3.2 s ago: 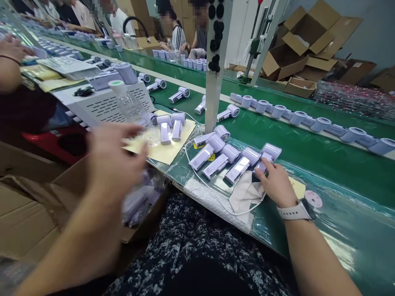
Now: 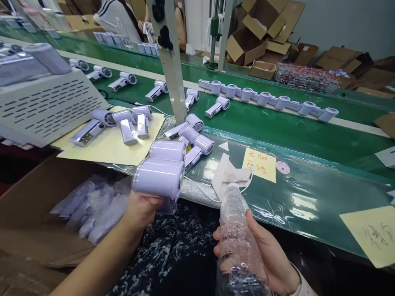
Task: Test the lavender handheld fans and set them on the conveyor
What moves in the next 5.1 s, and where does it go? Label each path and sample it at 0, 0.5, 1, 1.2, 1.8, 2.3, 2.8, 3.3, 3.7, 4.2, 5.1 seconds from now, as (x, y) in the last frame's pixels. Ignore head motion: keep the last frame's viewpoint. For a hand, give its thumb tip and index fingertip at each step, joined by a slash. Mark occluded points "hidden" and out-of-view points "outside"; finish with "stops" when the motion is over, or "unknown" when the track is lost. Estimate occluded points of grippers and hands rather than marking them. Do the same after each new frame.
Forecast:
lavender handheld fan: hidden (124, 192) (65, 253) (86, 241) (199, 204) (230, 205) (222, 201) (178, 167) (200, 142) (191, 143) (169, 141)
lavender handheld fan: hidden (131, 162) (83, 207) (97, 200) (199, 170) (221, 170) (217, 169) (197, 161) (220, 135) (210, 133) (190, 133)
clear plastic bottle: (238, 243) (222, 171) (67, 115) (68, 109) stops
white wiping cloth: (228, 175) hidden hidden hidden (232, 172) (236, 168) (233, 151) (214, 157) stops
white charging cable: (213, 198) (213, 198) (213, 198) (213, 198) (213, 198) (213, 198) (213, 198) (231, 202) (219, 224) (218, 219) (211, 212)
right hand: (245, 208)/(217, 236) (231, 144)/(224, 151) (45, 130)/(73, 102) (77, 132)/(90, 91) (241, 170)/(243, 172) (230, 170)/(228, 150) (227, 148)/(219, 153) (247, 167)/(255, 172) (229, 191)/(230, 199) (213, 187)/(214, 200) (237, 175)/(240, 185)

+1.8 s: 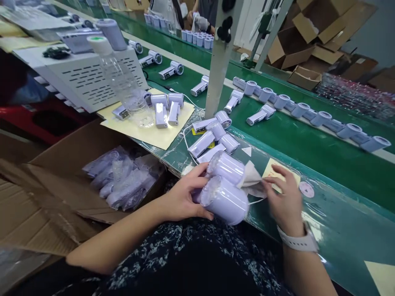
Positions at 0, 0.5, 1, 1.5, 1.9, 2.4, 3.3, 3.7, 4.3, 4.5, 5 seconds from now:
lavender handheld fan: (223, 201) (256, 212) (247, 206) (211, 161) (244, 143) (235, 142) (213, 135) (204, 152) (201, 158) (212, 151) (201, 167)
lavender handheld fan: (226, 169) (251, 175) (245, 171) (229, 159) (267, 140) (257, 136) (234, 130) (227, 147) (219, 151) (228, 148) (220, 161)
lavender handheld fan: (234, 100) (234, 100) (234, 100) (234, 100) (234, 100) (234, 100) (234, 100) (234, 100) (259, 120) (259, 128) (247, 155)
lavender handheld fan: (261, 114) (261, 114) (261, 114) (261, 114) (261, 114) (261, 114) (261, 114) (293, 122) (276, 116) (269, 116) (276, 122)
white wiping cloth: (253, 178) (268, 177) (265, 158) (244, 160) stops
white charging cable: (185, 148) (185, 148) (185, 148) (245, 206) (242, 228) (245, 223) (240, 215) stops
left hand: (218, 226)/(222, 194) (256, 235)/(251, 210) (245, 237)/(250, 190) (201, 159)/(220, 165) (230, 128)/(251, 149) (223, 135)/(244, 153) (197, 122)/(222, 144) (180, 139)/(214, 162) (182, 141)/(210, 158) (199, 140)/(220, 155) (194, 161)/(213, 159)
right hand: (265, 180)/(265, 182) (262, 178)/(262, 157) (260, 154)/(248, 157) (268, 178)/(276, 185) (256, 198)/(252, 206) (242, 189)/(238, 202) (261, 184)/(260, 193) (269, 125)/(273, 128) (260, 127)/(265, 133) (259, 142)/(262, 147) (261, 136)/(264, 136)

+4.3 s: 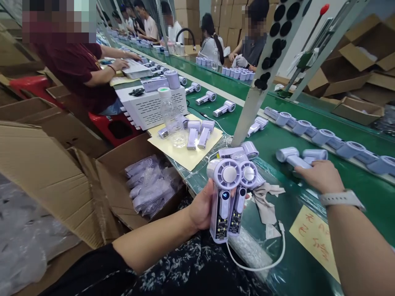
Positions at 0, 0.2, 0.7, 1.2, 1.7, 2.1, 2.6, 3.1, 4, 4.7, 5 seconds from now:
lavender handheld fan: (223, 193) (235, 188) (222, 205) (293, 247) (263, 217) (264, 213) (259, 211) (260, 215) (279, 236) (276, 234) (281, 236)
lavender handheld fan: (243, 191) (254, 189) (243, 203) (303, 203) (314, 245) (302, 236) (306, 246) (311, 247) (334, 283) (329, 280) (329, 273)
lavender handheld fan: (292, 158) (292, 168) (274, 196) stops
lavender handheld fan: (315, 155) (306, 155) (316, 161) (315, 176) (315, 206) stops
left hand: (209, 174)/(232, 194) (224, 176)/(244, 193) (217, 198)/(235, 197) (279, 270)/(278, 227) (279, 264)/(269, 224) (273, 257)/(265, 221) (268, 234)/(260, 217) (269, 237)/(261, 225) (273, 239)/(267, 219) (276, 238)/(279, 238) (280, 259)/(269, 223)
right hand: (293, 162)/(299, 170) (291, 179)/(294, 186) (294, 172)/(297, 172) (285, 270)/(283, 220) (304, 271)/(291, 245) (290, 255)/(283, 239) (299, 259)/(286, 247) (304, 258)/(291, 245) (353, 291)/(304, 255) (348, 278)/(314, 272) (350, 273)/(320, 254)

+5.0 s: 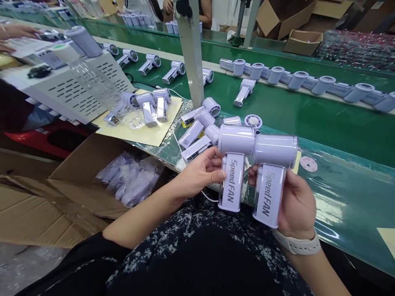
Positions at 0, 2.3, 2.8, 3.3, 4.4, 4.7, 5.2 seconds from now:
lavender handheld fan: (235, 161) (157, 106) (132, 140) (154, 102) outside stops
lavender handheld fan: (273, 171) hidden hidden hidden outside (385, 185) (324, 161)
white wiping cloth: hidden hidden hidden hidden hidden (255, 119) (311, 200)
left hand: (231, 174)/(229, 158) (152, 90)/(173, 86) unknown

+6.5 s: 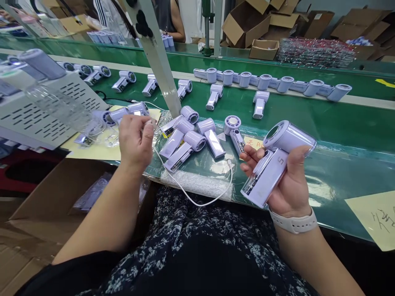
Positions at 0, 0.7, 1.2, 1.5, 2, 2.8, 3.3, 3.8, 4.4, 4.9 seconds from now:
lavender handheld fan: hidden (267, 148) (259, 112) (259, 116) stops
lavender handheld fan: (185, 150) (185, 150) (185, 150) (185, 149) (191, 145) (171, 141) (169, 144) (159, 144) (150, 146) (158, 155)
lavender handheld fan: (260, 104) (260, 104) (260, 104) (260, 104) (280, 95) (178, 134) (173, 135) (155, 131) (160, 135) (162, 135)
white charging cable: (202, 205) (202, 205) (202, 205) (202, 205) (202, 205) (210, 204) (196, 214) (193, 221) (188, 226) (190, 217)
right hand: (309, 143)/(261, 157) (247, 159)/(252, 152) (250, 123)/(254, 121) (255, 128)/(257, 123) (279, 112)/(281, 113) (228, 165)/(230, 168) (197, 186)/(203, 195) (197, 174)/(201, 192) (190, 187)/(196, 201) (203, 176)/(204, 194)

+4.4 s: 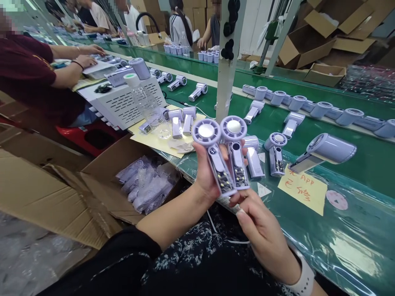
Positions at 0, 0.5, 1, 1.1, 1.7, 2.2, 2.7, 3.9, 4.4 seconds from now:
lavender handheld fan: (212, 151) (222, 163) (233, 153) (234, 146) (250, 170) (245, 171) (241, 173) (246, 171) (264, 187)
lavender handheld fan: (236, 148) (250, 152) (317, 185) (319, 186) (314, 195) (305, 192) (312, 203) (298, 195) (318, 210)
white charging cable: (233, 242) (237, 234) (216, 173) stops
left hand: (198, 139)/(226, 162) (203, 159)/(238, 173) (250, 180)/(251, 165) (240, 159)/(244, 156) (267, 203)/(261, 180) (261, 200)/(261, 178) (259, 193)/(254, 180) (251, 183)/(252, 177) (262, 203)/(257, 182)
right hand: (237, 201)/(237, 217) (251, 195)/(245, 212) (283, 202)/(281, 186) (293, 202)/(289, 191) (290, 206)/(290, 189) (287, 206)/(281, 191) (293, 209)/(283, 200) (288, 198)/(279, 194) (322, 205)/(295, 195)

